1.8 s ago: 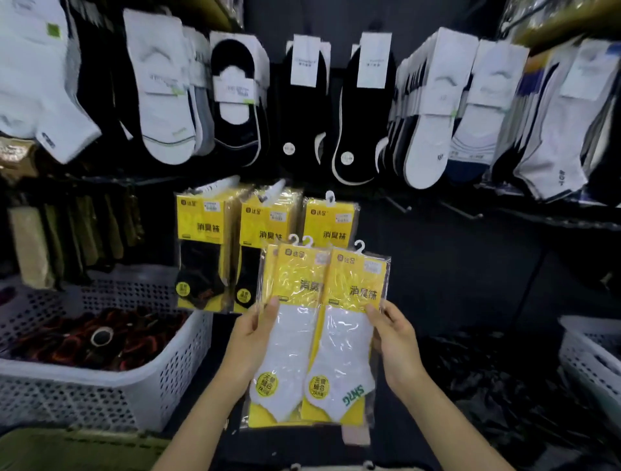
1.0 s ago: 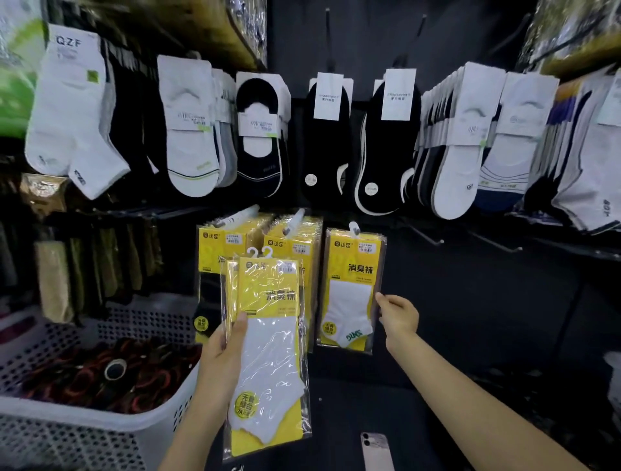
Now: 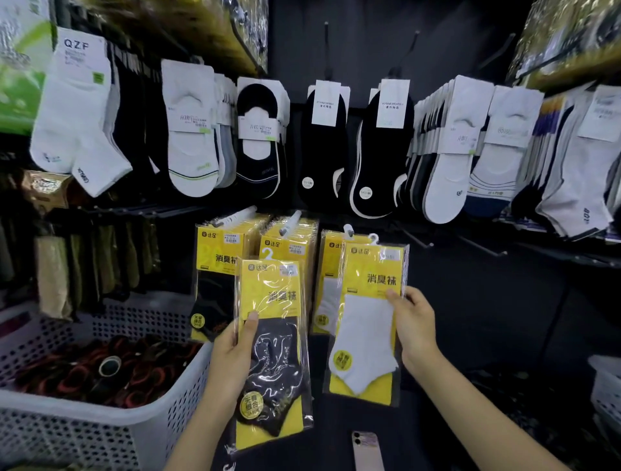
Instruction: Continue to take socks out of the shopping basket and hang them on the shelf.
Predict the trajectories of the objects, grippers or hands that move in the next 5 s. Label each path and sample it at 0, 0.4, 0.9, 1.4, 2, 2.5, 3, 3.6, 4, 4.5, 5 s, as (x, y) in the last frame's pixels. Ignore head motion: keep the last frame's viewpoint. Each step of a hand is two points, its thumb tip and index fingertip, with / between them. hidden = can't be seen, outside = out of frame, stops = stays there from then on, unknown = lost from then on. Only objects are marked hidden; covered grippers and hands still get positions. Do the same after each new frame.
yellow pack of plain white socks: (368, 321) (349, 306) (343, 286) (343, 286) hidden hidden hidden hidden hidden hidden hidden
yellow pack of black socks with yellow logo: (272, 352) (268, 353) (286, 358) (353, 334) (346, 305) (346, 284) stops
yellow pack of white socks with green logo: hidden hidden hidden hidden hidden hidden outside outside outside outside (358, 367)
left hand: (255, 312)/(267, 315) (254, 314)/(258, 330) (274, 319)/(281, 333) (325, 315)/(326, 302) (322, 310)/(319, 300) (319, 455)/(323, 453) outside outside outside (360, 429)/(351, 408) (276, 324)/(288, 323)
right hand: (387, 290)/(386, 290) (365, 277)/(365, 279) (348, 315)/(342, 321) (378, 306)/(370, 308) (363, 286)/(362, 291) (400, 468)/(403, 459) outside outside outside (386, 432)/(401, 433) (382, 324)/(377, 326)

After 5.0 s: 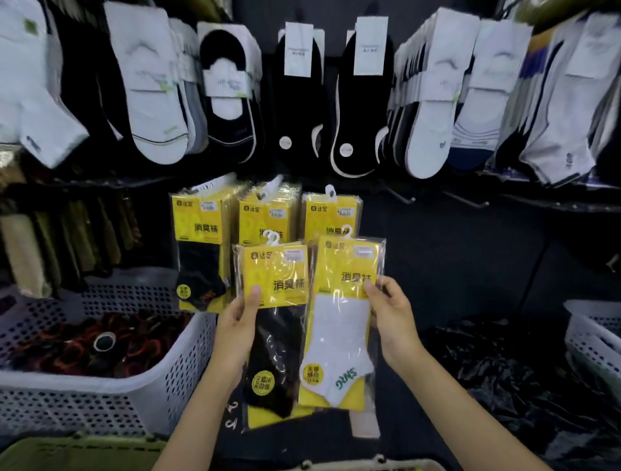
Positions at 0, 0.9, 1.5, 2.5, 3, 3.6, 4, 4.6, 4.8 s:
yellow pack of white socks with green logo: (342, 322) (328, 244) (327, 237) hidden hidden hidden hidden hidden hidden
yellow pack of black socks with orange logo: (276, 332) (245, 322) (280, 332) (334, 263) (328, 249) (328, 249) hidden hidden hidden
yellow pack of plain white socks: hidden hidden hidden (255, 312) (267, 314) (325, 284) (342, 275) (330, 250) (330, 250)
left hand: (258, 287)/(271, 286) (223, 275)/(213, 305) (259, 278)/(265, 274) (227, 271)/(246, 277) (246, 273)/(265, 277) (290, 282)/(303, 274) (295, 289)/(307, 278) (303, 342)/(299, 330) (334, 391)/(325, 376)
right hand: (364, 281)/(360, 283) (347, 233)/(357, 237) (299, 278)/(299, 272) (345, 223)/(344, 230) (345, 251)/(346, 257) (351, 244)/(346, 248) (354, 230)/(350, 236) (369, 294)/(373, 290) (399, 383)/(403, 376)

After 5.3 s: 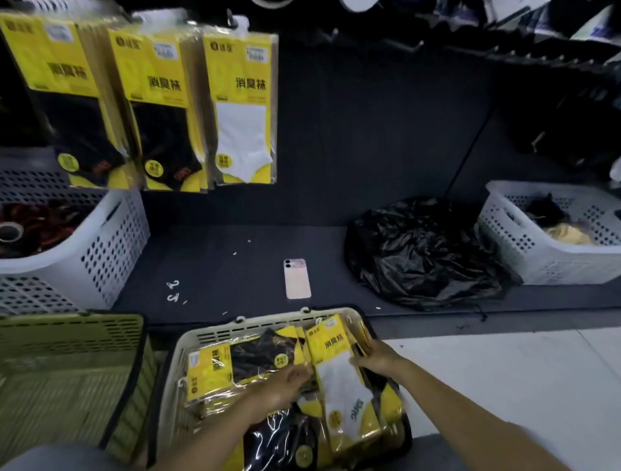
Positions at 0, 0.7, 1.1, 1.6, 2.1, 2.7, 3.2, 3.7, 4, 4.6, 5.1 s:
yellow pack of white socks with green logo: (342, 384) (330, 321) (289, 256) (236, 194) (235, 150) (198, 208) (182, 217) (237, 168) (242, 126) (242, 98) (226, 35)
yellow pack of plain black socks: hidden hidden hidden (159, 136) (126, 151) (144, 138) (135, 132) (141, 147) (117, 123) (125, 110) (169, 142)
left hand: (313, 367)/(313, 368) (309, 311)/(316, 318) (268, 247)/(278, 244) (176, 156)/(191, 169) (83, 103)/(94, 106) (161, 152)/(164, 142) (152, 155)/(154, 144) (127, 99)/(122, 99) (88, 73)/(89, 81) (94, 60)/(96, 67) (165, 97)/(148, 98)
right hand: (346, 357)/(360, 350) (338, 307)/(335, 297) (302, 243)/(313, 223) (250, 147)/(243, 149) (253, 104)/(242, 111) (232, 103)/(229, 105) (209, 117)/(213, 127) (257, 79)/(254, 76) (248, 46)/(245, 42) (271, 80)/(278, 83) (184, 61)/(184, 65)

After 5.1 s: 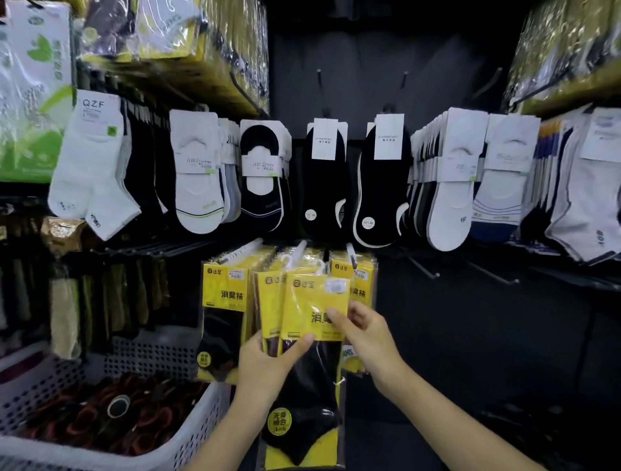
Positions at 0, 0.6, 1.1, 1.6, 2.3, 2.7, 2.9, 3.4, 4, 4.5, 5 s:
yellow pack of plain black socks: (309, 371) (376, 349) (352, 320) (355, 278) hidden hidden hidden hidden hidden hidden hidden
yellow pack of black socks with yellow logo: hidden (280, 355) (283, 357) (337, 379) (355, 337) (349, 317) stops
left hand: (311, 334)/(296, 331) (267, 304)/(273, 320) (271, 311)/(269, 329) (331, 332)/(336, 333) (345, 313)/(325, 302) (341, 375)/(324, 364) outside outside outside outside (355, 461)/(337, 437)
right hand: (328, 307)/(324, 306) (377, 295)/(372, 296) (375, 306)/(386, 310) (354, 316)/(349, 313) (365, 291)/(365, 295) (382, 359)/(382, 356) outside outside outside outside (380, 424)/(385, 413)

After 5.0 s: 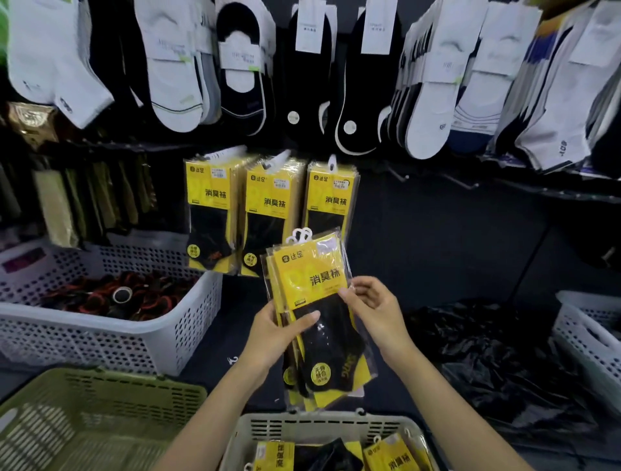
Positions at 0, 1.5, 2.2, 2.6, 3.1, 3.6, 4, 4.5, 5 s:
yellow pack of black socks with yellow logo: (322, 316) (334, 222) (336, 217) (323, 213) (313, 138) (313, 138) hidden hidden hidden
yellow pack of black socks with orange logo: hidden (261, 247) (262, 244) (266, 246) (296, 265) (339, 251) (327, 239) (326, 219) (326, 219)
yellow pack of black socks with yellow logo: hidden hidden hidden hidden hidden (260, 245) (248, 241) (263, 252) (319, 268)
left hand: (317, 315)/(305, 301) (239, 207)/(243, 229) (240, 204)/(245, 218) (242, 202)/(237, 214) (290, 222)/(277, 229) (240, 200)/(224, 235) (223, 200)/(207, 234) (246, 208)/(230, 241) (258, 207)/(242, 239)
right hand: (339, 291)/(344, 284) (361, 219)/(361, 216) (362, 217)/(362, 215) (342, 213)/(345, 219) (309, 216)/(316, 216) (359, 210)/(359, 208) (340, 202)/(341, 201) (336, 215)/(334, 221) (343, 221)/(334, 221)

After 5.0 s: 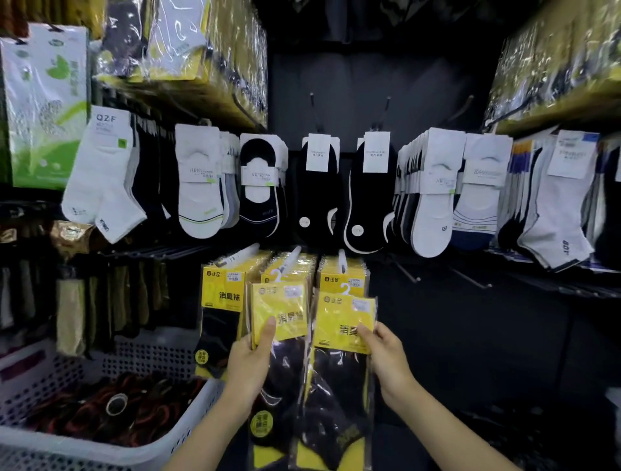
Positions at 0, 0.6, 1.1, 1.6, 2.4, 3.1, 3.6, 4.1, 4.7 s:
yellow pack of black socks with yellow logo: (337, 382) (346, 344) (342, 325) (344, 279) hidden hidden hidden hidden hidden
yellow pack of plain black socks: (275, 369) (265, 358) (278, 368) (339, 368) (341, 339) (339, 323) stops
left hand: (274, 317)/(256, 353) (255, 304)/(240, 344) (273, 314)/(256, 346) (325, 324)/(327, 323) (322, 326)/(314, 317) outside outside outside outside
right hand: (359, 326)/(350, 325) (358, 299)/(353, 302) (364, 313)/(373, 316) (359, 319)/(354, 318) (356, 302)/(360, 308) outside outside outside outside

